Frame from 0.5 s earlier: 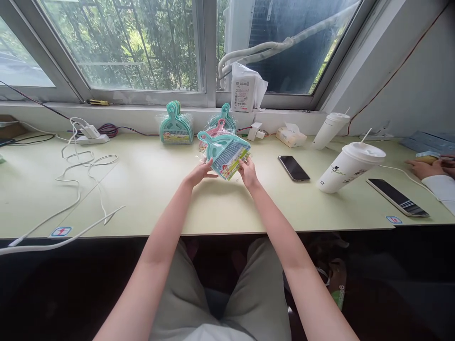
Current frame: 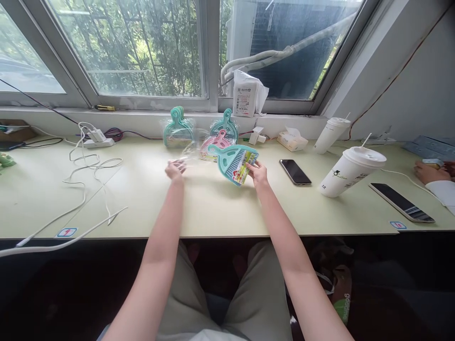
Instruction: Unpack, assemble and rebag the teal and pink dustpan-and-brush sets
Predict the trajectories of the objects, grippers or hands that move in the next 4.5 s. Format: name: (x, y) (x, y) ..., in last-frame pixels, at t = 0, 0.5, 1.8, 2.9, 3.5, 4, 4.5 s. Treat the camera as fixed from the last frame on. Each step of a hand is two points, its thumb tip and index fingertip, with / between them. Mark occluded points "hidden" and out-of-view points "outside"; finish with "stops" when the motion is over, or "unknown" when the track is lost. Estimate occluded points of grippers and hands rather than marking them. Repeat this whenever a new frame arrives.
teal dustpan: (232, 161) (229, 162) (218, 184) (220, 177) (244, 179) stops
teal hand brush: (232, 159) (229, 160) (254, 166) (255, 183) (240, 176) (239, 176) (234, 178)
clear plastic bag: (186, 157) (166, 163) stops
colorful paper label: (245, 168) (240, 168) (287, 177) stops
left hand: (182, 155)/(187, 159) (209, 156)/(211, 158) (212, 167)/(214, 170) (207, 172)/(201, 180) (222, 178)/(222, 166) (221, 176)/(226, 178) (230, 167)/(232, 162)
right hand: (245, 164)/(249, 160) (242, 164)/(245, 162) (260, 155)/(253, 160) (253, 174)/(253, 169) (234, 176)/(232, 169) (235, 178)/(233, 173) (234, 166)/(236, 163)

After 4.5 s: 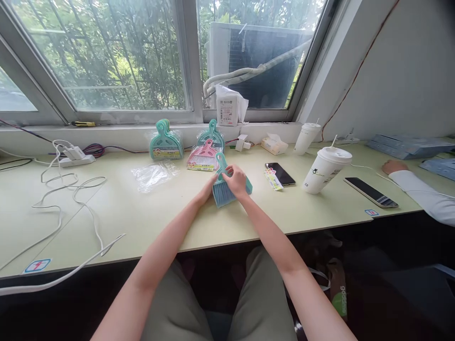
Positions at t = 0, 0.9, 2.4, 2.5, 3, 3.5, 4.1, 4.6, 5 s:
teal dustpan: (233, 183) (212, 172) (206, 164) (208, 163) (209, 171) (207, 178) (211, 169) stops
teal hand brush: (224, 185) (210, 174) (205, 162) (206, 161) (208, 169) (206, 177) (210, 167) stops
clear plastic bag: (154, 176) (154, 176) (154, 176) (154, 176) (156, 177) (165, 179) (173, 155) (184, 155) (188, 155)
colorful paper label: (274, 179) (259, 179) (214, 173) (215, 173) (217, 176) (215, 181) (218, 174) stops
left hand: (219, 175)/(221, 170) (206, 173)/(202, 167) (207, 170)/(195, 160) (209, 171)/(197, 160) (178, 179)/(177, 178) (177, 183)/(182, 181) (182, 171)/(184, 158) (193, 167)/(178, 156) (184, 166)/(185, 161)
right hand: (223, 173)/(224, 171) (273, 186)/(274, 184) (216, 170)/(218, 169) (215, 172)/(216, 172) (217, 177)/(218, 175) (215, 180)/(216, 177) (219, 175)/(220, 172) stops

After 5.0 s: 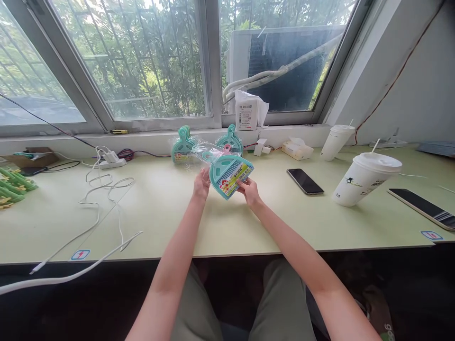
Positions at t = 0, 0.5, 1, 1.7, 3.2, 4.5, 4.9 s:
teal dustpan: (228, 173) (237, 169) (242, 166) (239, 161) (227, 168) (228, 166) (238, 163)
teal hand brush: (227, 170) (235, 166) (241, 163) (237, 158) (227, 166) (228, 163) (238, 162)
clear plastic bag: (208, 159) (220, 160) (237, 160) (234, 157) (224, 171) (229, 172) (240, 169)
colorful paper label: (235, 179) (242, 176) (245, 175) (244, 170) (234, 176) (235, 174) (244, 173)
left hand: (204, 170)/(205, 165) (220, 172)/(224, 168) (228, 173)/(239, 174) (220, 167)/(230, 163) unknown
right hand: (236, 179)/(237, 177) (242, 177)/(244, 176) (246, 174)/(248, 173) (244, 172)/(246, 170) (236, 177)/(238, 175) (237, 175)/(240, 173) (243, 175)/(245, 173)

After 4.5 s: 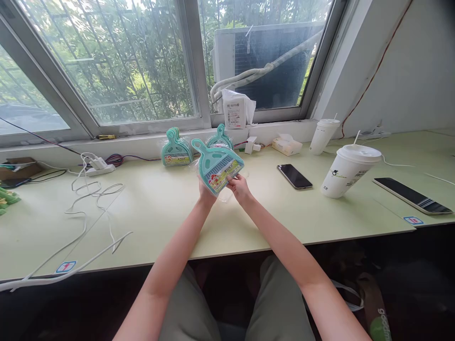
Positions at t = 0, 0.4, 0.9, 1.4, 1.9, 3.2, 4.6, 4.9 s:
teal dustpan: (217, 167) (227, 163) (214, 165) (228, 174) (236, 167) (167, 155) (177, 152) (177, 152)
teal hand brush: (216, 164) (226, 161) (213, 164) (227, 172) (236, 165) (167, 155) (177, 151) (177, 151)
pink dustpan: (206, 162) (206, 162) (206, 162) (206, 162) (206, 162) (206, 162) (218, 184) (233, 180)
pink hand brush: (207, 162) (207, 162) (207, 162) (207, 162) (207, 162) (207, 162) (218, 183) (232, 182)
clear plastic bag: (216, 172) (227, 169) (217, 170) (227, 180) (235, 172) (168, 159) (177, 155) (177, 155)
clear plastic bag: (204, 165) (204, 165) (204, 165) (204, 165) (204, 165) (204, 165) (219, 184) (233, 179)
colorful paper label: (224, 174) (233, 173) (220, 173) (228, 187) (235, 177) (168, 166) (178, 162) (178, 162)
colorful paper label: (202, 172) (202, 172) (202, 172) (202, 172) (202, 172) (202, 172) (224, 195) (250, 211)
left hand: (203, 171)/(216, 166) (226, 177)/(221, 168) (212, 177)/(207, 170) (223, 188)/(222, 180) (225, 187)/(219, 171) (159, 170)/(160, 168) (202, 175)/(206, 177) (222, 179)/(224, 176)
right hand: (226, 175)/(229, 173) (233, 175)/(235, 172) (241, 175)/(238, 169) (240, 178)/(241, 175) (246, 174)/(255, 164) (187, 163)/(185, 159) (231, 176)/(231, 171) (250, 168)/(251, 163)

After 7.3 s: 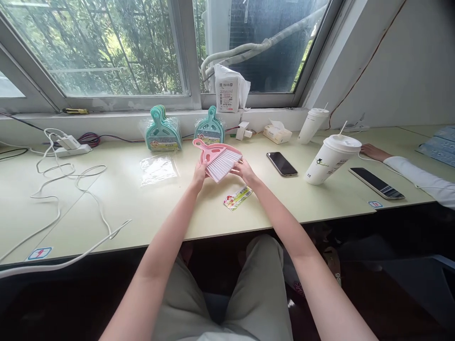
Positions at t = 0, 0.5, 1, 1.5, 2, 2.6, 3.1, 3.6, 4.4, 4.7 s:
pink dustpan: (220, 158) (225, 152) (212, 157) (217, 173) (221, 174) (237, 176) (236, 174) (236, 172) (210, 158) (193, 159)
pink hand brush: (220, 160) (228, 149) (250, 154) (252, 174) (257, 169) (234, 173) (232, 172) (232, 170) (209, 161) (193, 161)
colorful paper label: (237, 197) (237, 197) (237, 197) (237, 197) (237, 197) (237, 197) (237, 197) (237, 197) (237, 197) (209, 207)
left hand: (208, 158)/(207, 153) (221, 166)/(218, 154) (199, 161)/(201, 153) (196, 167)/(197, 164) (204, 172)/(203, 174) (215, 174)/(219, 164) (220, 175)/(223, 175) (220, 178)/(223, 180) (205, 158)/(198, 152) (192, 162)/(185, 159)
right hand: (233, 163)/(233, 158) (222, 157)/(223, 155) (247, 146)/(246, 152) (249, 166)/(256, 167) (254, 162)/(257, 161) (229, 172)/(230, 172) (228, 173)/(227, 172) (232, 173)/(229, 174) (220, 157)/(216, 155) (212, 197)/(209, 193)

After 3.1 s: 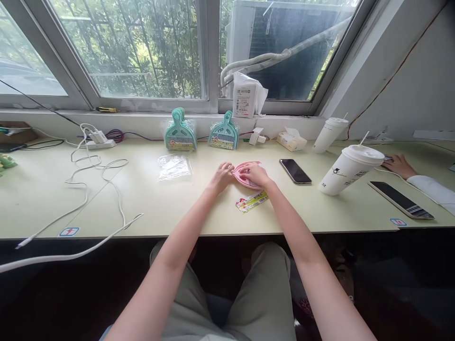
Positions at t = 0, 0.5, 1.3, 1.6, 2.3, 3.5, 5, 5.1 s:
pink dustpan: (247, 176) (248, 175) (224, 158) (206, 159) (230, 160) (225, 163) stops
pink hand brush: (243, 174) (244, 173) (223, 161) (206, 161) (229, 160) (223, 162) stops
clear plastic bag: (174, 168) (174, 168) (174, 168) (174, 168) (174, 168) (172, 167) (194, 157) (193, 156)
colorful paper label: (252, 201) (252, 201) (252, 201) (221, 205) (232, 171) (232, 166) stops
left hand: (232, 176)/(235, 176) (231, 179)/(234, 181) (219, 159)/(213, 153) (205, 161)/(199, 158) (224, 161)/(227, 157) (186, 167)/(184, 162) (199, 169)/(206, 157) (202, 168)/(208, 157)
right hand: (240, 175)/(239, 174) (243, 175)/(240, 176) (234, 158)/(229, 157) (222, 197)/(220, 192) (240, 164)/(238, 163) (234, 166)/(234, 163) stops

